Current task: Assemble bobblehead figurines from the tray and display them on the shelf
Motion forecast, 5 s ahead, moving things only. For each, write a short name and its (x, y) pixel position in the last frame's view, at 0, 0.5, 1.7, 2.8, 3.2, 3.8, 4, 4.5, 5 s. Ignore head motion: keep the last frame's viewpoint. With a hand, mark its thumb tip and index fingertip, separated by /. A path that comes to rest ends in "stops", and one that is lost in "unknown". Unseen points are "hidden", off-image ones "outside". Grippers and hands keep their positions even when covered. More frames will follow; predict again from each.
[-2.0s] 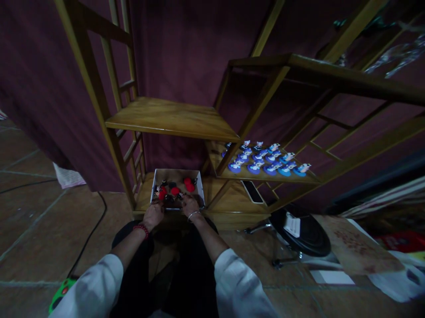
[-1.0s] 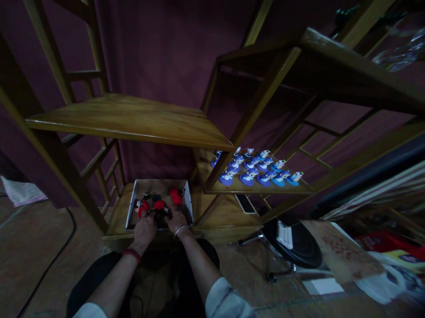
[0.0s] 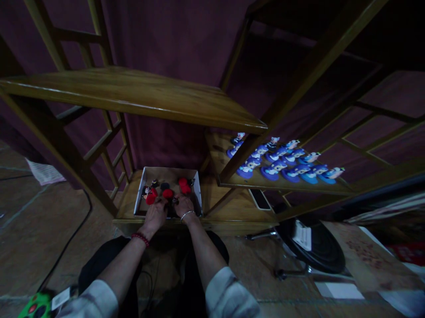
left hand: (165, 208)/(169, 203) (162, 205)/(167, 200) (166, 205)/(170, 200) (167, 206)/(170, 200) (168, 206)/(171, 201) (170, 207)/(173, 200) (170, 206)/(174, 200) (173, 204)/(176, 198) (170, 200)/(174, 195)

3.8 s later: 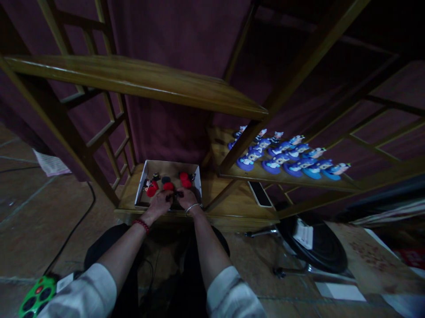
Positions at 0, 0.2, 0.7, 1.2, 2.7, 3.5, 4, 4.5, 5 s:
black-haired figurine head: (178, 194) (179, 194) (182, 194) (183, 193) (183, 192) (183, 189) stops
left hand: (170, 199)/(174, 193) (171, 198)/(174, 193) (173, 197)/(176, 191) (170, 193)/(174, 188) (169, 193)/(172, 187) (169, 191)/(171, 183) stops
right hand: (177, 197)/(175, 191) (177, 196)/(176, 191) (180, 196)/(178, 190) (182, 194)/(180, 189) (180, 193)/(180, 188) (180, 191)/(178, 185) (181, 188)/(180, 183) stops

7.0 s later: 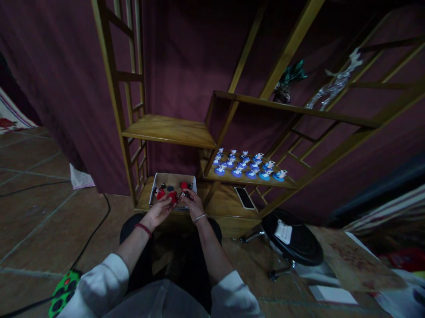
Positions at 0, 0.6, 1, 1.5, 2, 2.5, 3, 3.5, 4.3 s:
red figurine body: (173, 198) (175, 197) (172, 195) (172, 194) (172, 192) (170, 193) (168, 200) (167, 218) (164, 243)
black-haired figurine head: (185, 195) (185, 196) (182, 195) (183, 191) (182, 190) (180, 190) (178, 197) (180, 212) (179, 234)
left hand: (173, 198)/(173, 192) (172, 198)/(175, 191) (170, 197)/(172, 189) (170, 195)/(171, 191) (170, 194)/(171, 190) (169, 194)/(169, 191) (165, 202)/(167, 199) (165, 218)/(168, 215) (161, 243)/(166, 238)
right hand: (181, 195)/(183, 190) (181, 198)/(182, 191) (177, 197)/(178, 191) (178, 194)/(177, 188) (178, 193)/(177, 187) (175, 194)/(174, 188) (172, 202)/(173, 194) (172, 218)/(176, 209) (170, 242)/(173, 229)

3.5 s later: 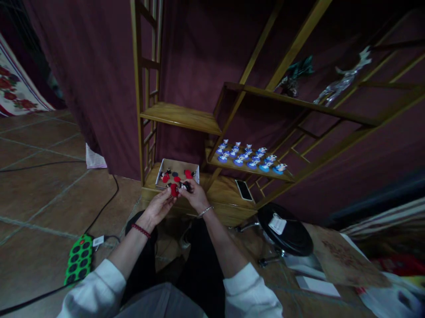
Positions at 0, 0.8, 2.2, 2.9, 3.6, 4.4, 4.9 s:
red figurine body: (174, 190) (171, 205) (186, 168) (178, 175) (171, 189) (175, 179) (177, 169)
black-haired figurine head: (186, 186) (184, 201) (196, 164) (189, 171) (183, 185) (184, 176) (186, 166)
left hand: (172, 189)/(175, 188) (170, 204)/(174, 202) (184, 169)/(184, 165) (178, 177)/(179, 171) (170, 192)/(171, 187) (175, 181)/(174, 176) (177, 170)/(177, 165)
right hand: (179, 189)/(182, 184) (176, 205)/(179, 197) (190, 167)/(192, 162) (184, 174)/(185, 169) (176, 190)/(178, 183) (178, 180)/(179, 175) (181, 170)/(183, 165)

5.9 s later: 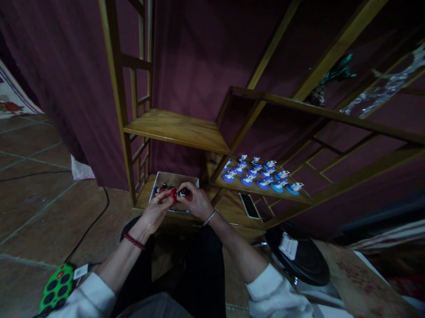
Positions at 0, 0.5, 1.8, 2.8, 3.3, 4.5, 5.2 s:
red figurine body: (173, 194) (173, 198) (174, 211) (174, 203) hidden hidden hidden
black-haired figurine head: (183, 193) (183, 196) (182, 208) (181, 200) (180, 202) hidden hidden
left hand: (174, 198)/(173, 191) (174, 202)/(173, 193) (174, 213)/(174, 208) (176, 204)/(178, 200) unknown
right hand: (178, 197)/(178, 192) (179, 200)/(178, 195) (180, 213)/(176, 208) (181, 203)/(178, 199) (181, 204)/(177, 201) (177, 204)/(173, 203) (176, 205)/(173, 204)

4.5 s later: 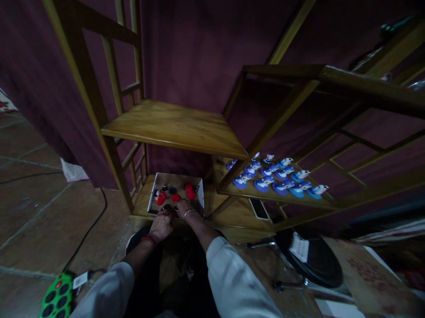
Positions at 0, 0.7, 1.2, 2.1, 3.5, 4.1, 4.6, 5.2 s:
red figurine body: hidden hidden hidden (169, 208) (182, 198) (182, 191) (179, 157) (172, 131)
black-haired figurine head: hidden hidden hidden (177, 203) (182, 188) (184, 175) (182, 138) (172, 111)
left hand: (174, 219)/(178, 218) (173, 219)/(179, 216) (170, 217)/(175, 213) (179, 211)/(178, 202) (184, 207)/(180, 188) (181, 205)/(176, 178) (174, 170)/(169, 148) (152, 149)/(170, 130)
right hand: (179, 210)/(175, 208) (178, 210)/(175, 210) (177, 208)/(175, 204) (180, 206)/(174, 196) (181, 209)/(180, 173) (182, 206)/(183, 160) (177, 174)/(180, 123) (170, 141)/(171, 93)

